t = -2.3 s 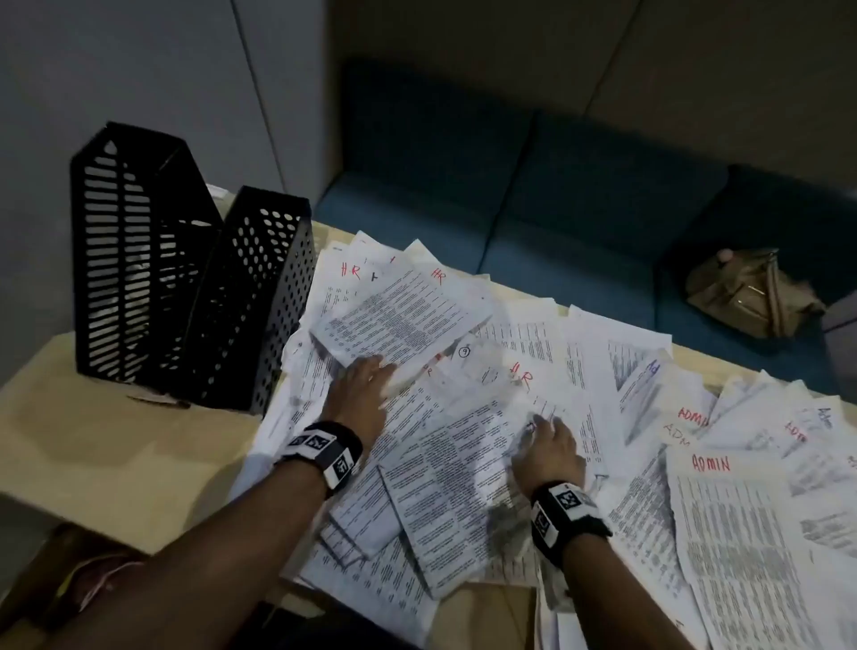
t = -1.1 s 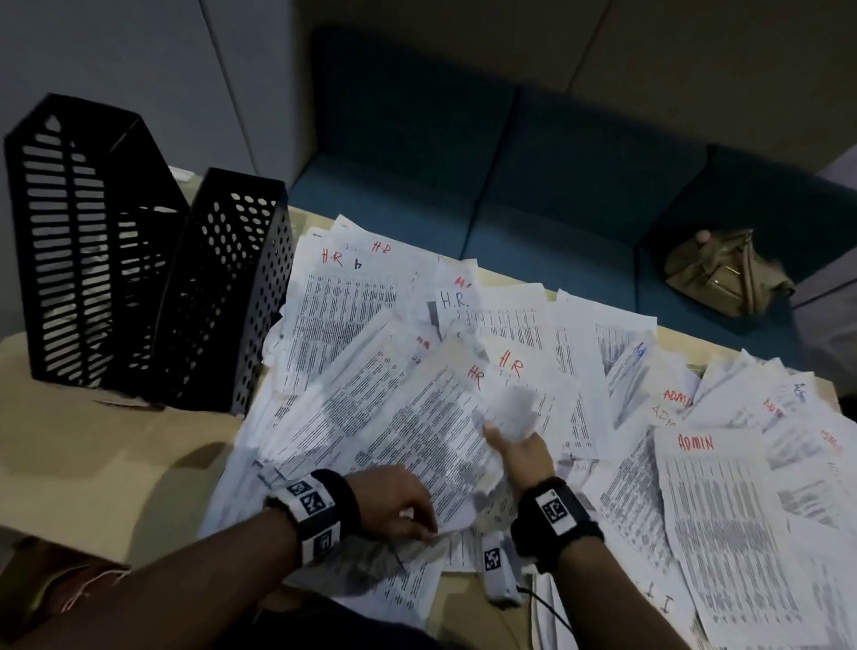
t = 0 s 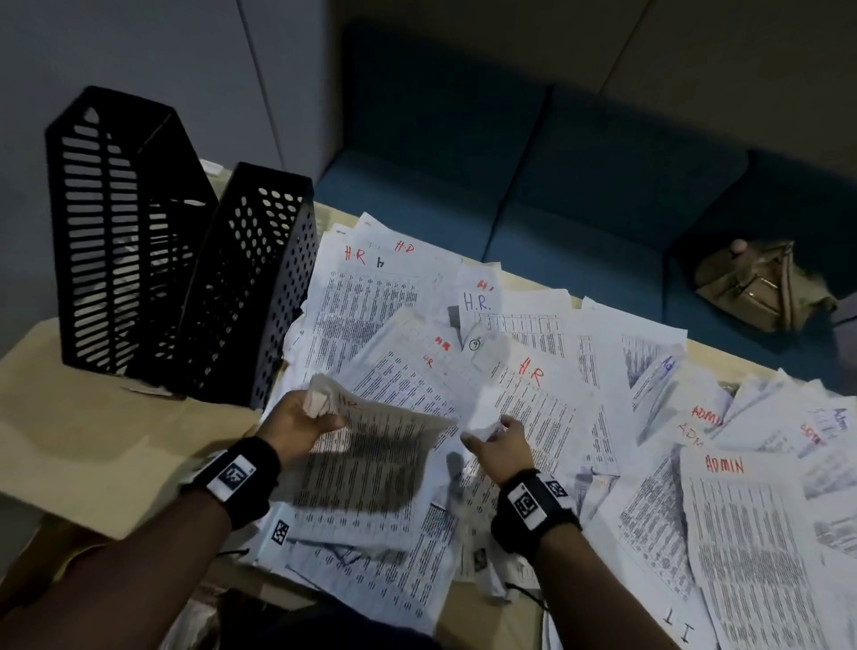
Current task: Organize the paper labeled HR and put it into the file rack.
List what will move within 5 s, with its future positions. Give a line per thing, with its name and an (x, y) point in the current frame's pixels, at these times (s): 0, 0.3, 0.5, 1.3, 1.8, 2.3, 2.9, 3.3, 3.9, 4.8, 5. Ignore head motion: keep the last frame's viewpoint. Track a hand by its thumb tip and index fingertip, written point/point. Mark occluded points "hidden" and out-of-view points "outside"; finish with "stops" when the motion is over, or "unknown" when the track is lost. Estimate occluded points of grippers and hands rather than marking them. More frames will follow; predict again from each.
stack of HR papers: (362, 469) (364, 459) (360, 438) (407, 474) (402, 496) (409, 508) (411, 513) (408, 511) (399, 495) (431, 489) (432, 489)
sheets with two small red HR labels: (408, 369) (427, 378) (511, 380) hidden hidden hidden hidden hidden hidden hidden hidden
HR sheets with circled number: (529, 415) (529, 415) (529, 415) (529, 415) (529, 415) (530, 428) (522, 430) (550, 451) (564, 378) hidden hidden
left hand: (341, 418)/(338, 420) (343, 409)/(337, 403) (330, 385)/(325, 373) (371, 369)/(391, 350) (398, 411)/(403, 377) (375, 427)/(383, 408) (375, 437)/(383, 412) (374, 433)/(386, 415) (361, 404)/(364, 400) (402, 409)/(398, 416) (414, 410)/(417, 401)
right hand: (464, 435)/(500, 419) (462, 412)/(470, 408) (573, 333)/(567, 344) (486, 391)/(480, 388) (469, 396)/(471, 378) (530, 434)/(576, 424) (553, 437)/(579, 421) (566, 440)/(636, 441) (620, 369)/(633, 357) (481, 419)/(503, 418) (498, 398)/(520, 391)

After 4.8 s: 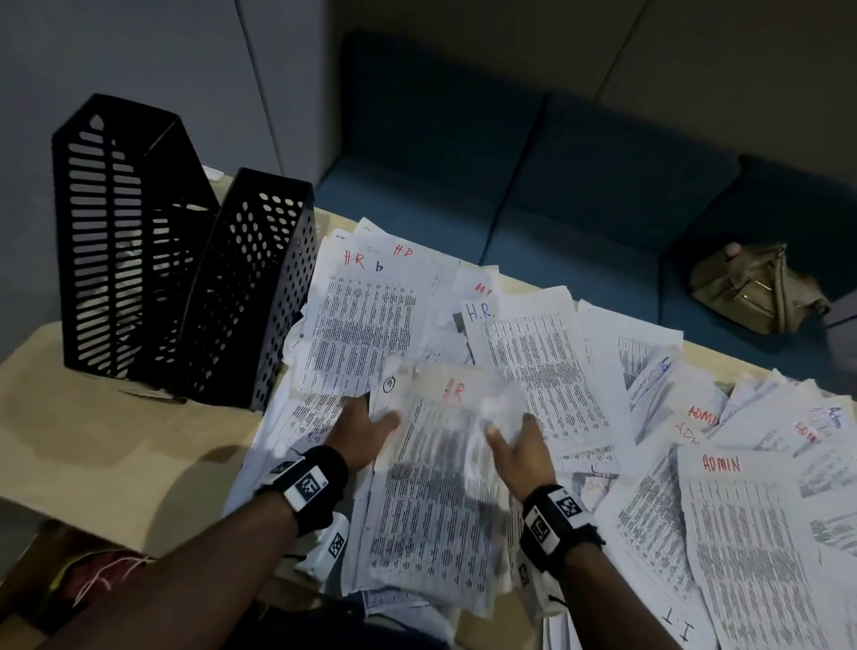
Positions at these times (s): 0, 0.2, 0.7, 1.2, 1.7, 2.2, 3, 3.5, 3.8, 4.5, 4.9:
stack of HR papers: (431, 489) (431, 489) (429, 516) (414, 497) (414, 498) (415, 490) (416, 481) (429, 526) (426, 511) (436, 473) (386, 464)
printed sheets with blue HR label: (536, 369) (536, 369) (536, 369) (517, 394) (514, 394) (563, 394) hidden hidden hidden hidden hidden
printed sheets with red H-R label: hidden hidden hidden hidden hidden hidden (536, 422) (536, 422) (536, 422) (536, 422) (515, 427)
left hand: (401, 410)/(398, 417) (413, 410)/(417, 402) (411, 421)/(408, 380) (375, 437)/(375, 437) (372, 436)/(373, 426) (367, 426)/(367, 411) (379, 422)/(364, 397) (422, 436)/(421, 405) (392, 410)/(398, 417) (408, 412)/(380, 385) (347, 416)/(336, 400)
right hand: (480, 419)/(502, 419) (496, 398)/(519, 391) (486, 392)/(485, 401) (506, 431)/(516, 421) (554, 416)/(572, 410) (607, 398)/(628, 377) (459, 458)/(491, 439) (421, 418)/(434, 365) (454, 401)/(469, 357) (479, 428)/(483, 437) (480, 441)/(516, 433)

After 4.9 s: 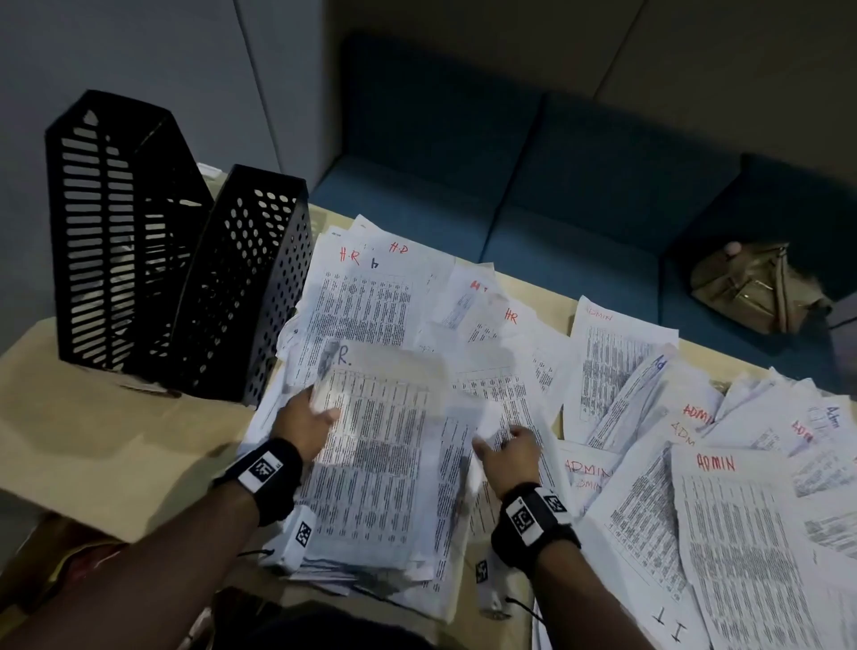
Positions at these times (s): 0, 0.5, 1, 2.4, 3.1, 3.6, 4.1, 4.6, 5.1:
stack of HR papers: (378, 458) (371, 467) (373, 466) (420, 489) (423, 509) (418, 515) (411, 490) (383, 466) (381, 467)
printed sheets with red H-R label: (506, 422) (486, 475) (511, 416) hidden hidden hidden hidden hidden hidden
printed sheets with small red HR label: (520, 342) (520, 342) (520, 342) (520, 342) (520, 342) (520, 342) (505, 366) (483, 361) (472, 339)
left hand: (340, 410)/(330, 395) (333, 416)/(318, 395) (334, 416)/(325, 398) (389, 419)/(391, 413) (395, 407)/(411, 355) (395, 409)/(398, 388) (379, 412)/(373, 404) (336, 401)/(327, 389) (336, 401)/(330, 392)
right hand: (472, 436)/(509, 429) (526, 418)/(550, 416) (567, 406)/(576, 378) (465, 393)/(510, 365) (486, 393)/(484, 363) (469, 401)/(475, 403) (510, 414)/(543, 412) (510, 381)/(524, 398) (502, 356)/(521, 354)

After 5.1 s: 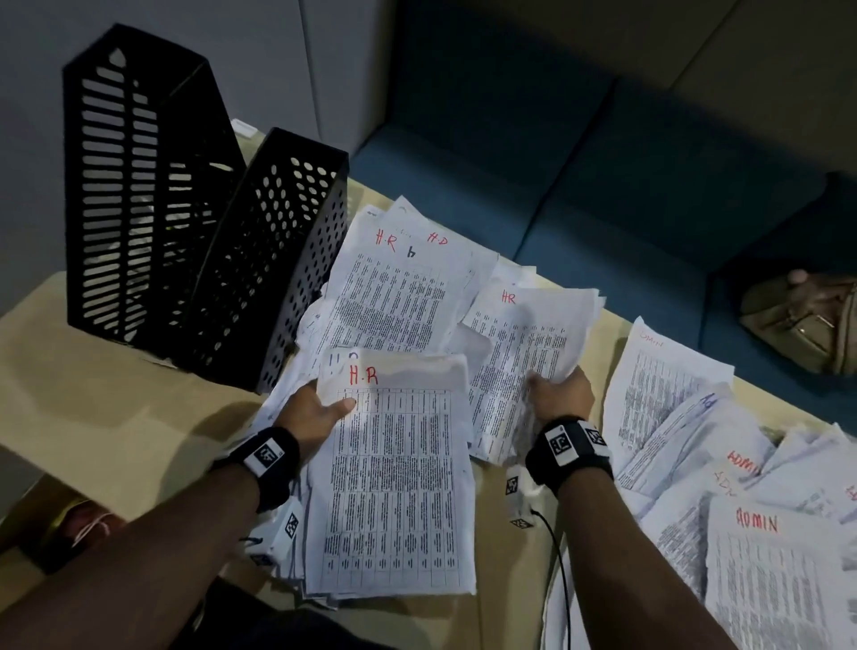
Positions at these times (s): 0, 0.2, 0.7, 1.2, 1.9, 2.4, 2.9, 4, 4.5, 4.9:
stack of HR papers: (394, 474) (394, 474) (401, 508) (441, 496) (439, 508) (431, 513) (421, 506) (418, 545) (402, 530) (384, 530)
printed sheets with small red HR label: (522, 369) (549, 359) (481, 441) hidden hidden hidden hidden hidden hidden hidden
creased faint HR sheets: (512, 320) (512, 320) (512, 320) (512, 320) (512, 320) (512, 320) (503, 329) (588, 449) (475, 482) (518, 517)
left hand: (354, 398)/(348, 387) (354, 397)/(348, 382) (386, 393)/(380, 399) (412, 411)/(410, 387) (421, 426)/(442, 369) (419, 430)/(436, 354) (390, 433)/(410, 372) (397, 406)/(397, 389) (369, 439)/(381, 400) (375, 440)/(386, 417)
right hand: (537, 373)/(558, 373) (566, 366)/(583, 377) (520, 426)/(528, 430) (493, 440)/(522, 431) (496, 425)/(510, 378) (478, 400)/(480, 403) (516, 377)/(563, 373) (631, 409)/(639, 398) (548, 421)/(540, 414) (587, 460)/(584, 453)

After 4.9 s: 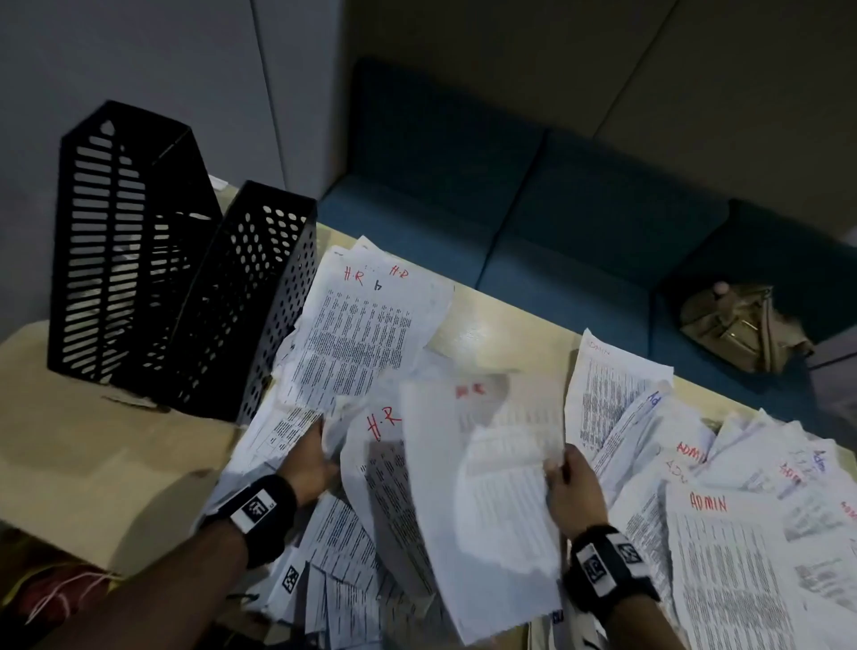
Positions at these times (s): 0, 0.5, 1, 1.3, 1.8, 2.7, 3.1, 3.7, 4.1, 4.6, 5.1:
stack of HR papers: (368, 550) (385, 544) (387, 547) (381, 531) (410, 514) (406, 510) (410, 524) (411, 523) (417, 541) (422, 552) (430, 555)
creased faint HR sheets: (485, 496) (510, 428) (419, 501) (487, 462) hidden hidden hidden hidden hidden hidden hidden
left hand: (354, 462)/(363, 439) (347, 472)/(360, 423) (351, 447)/(332, 410) (347, 479)/(329, 416) (352, 492)/(349, 446) (359, 426)/(364, 419) (372, 442)/(355, 412) (371, 424)/(364, 380) (381, 433)/(360, 387) (410, 468)/(401, 452) (419, 482)/(414, 462)
right hand: (552, 460)/(549, 455) (562, 464)/(564, 455) (476, 461)/(482, 447) (545, 457)/(552, 449) (470, 459)/(479, 472) (456, 446)/(468, 418) (474, 449)/(497, 407) (466, 438)/(483, 425) (372, 426)/(380, 394) (467, 418)/(469, 429) (500, 424)/(497, 427)

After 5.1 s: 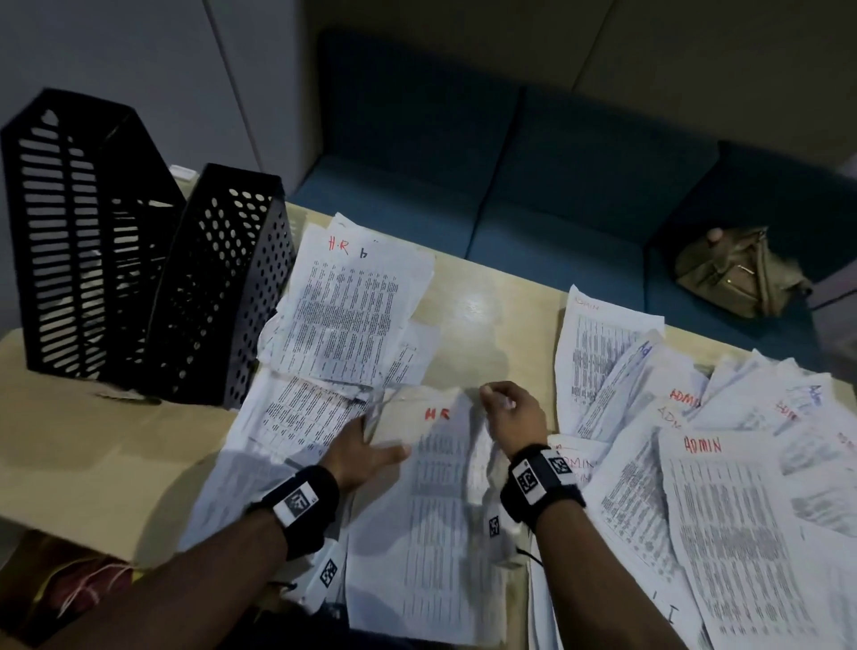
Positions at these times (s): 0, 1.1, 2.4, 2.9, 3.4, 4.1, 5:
stack of HR papers: (426, 516) (465, 427) (471, 460) (452, 463) (456, 455) (461, 459) (488, 441)
printed sheets labeled HR b: (345, 308) (348, 307) (398, 281) hidden hidden hidden hidden
left hand: (410, 448)/(403, 429) (356, 365)/(343, 331) (346, 311)/(338, 305) (407, 458)/(391, 439) (405, 429)/(397, 416) (414, 433)/(399, 444) (333, 337)/(304, 299)
right hand: (487, 385)/(485, 389) (507, 420)/(520, 427) (513, 443)/(520, 451) (533, 426)/(524, 436) (516, 440)/(518, 460) (509, 440)/(503, 452) (540, 430)/(546, 434)

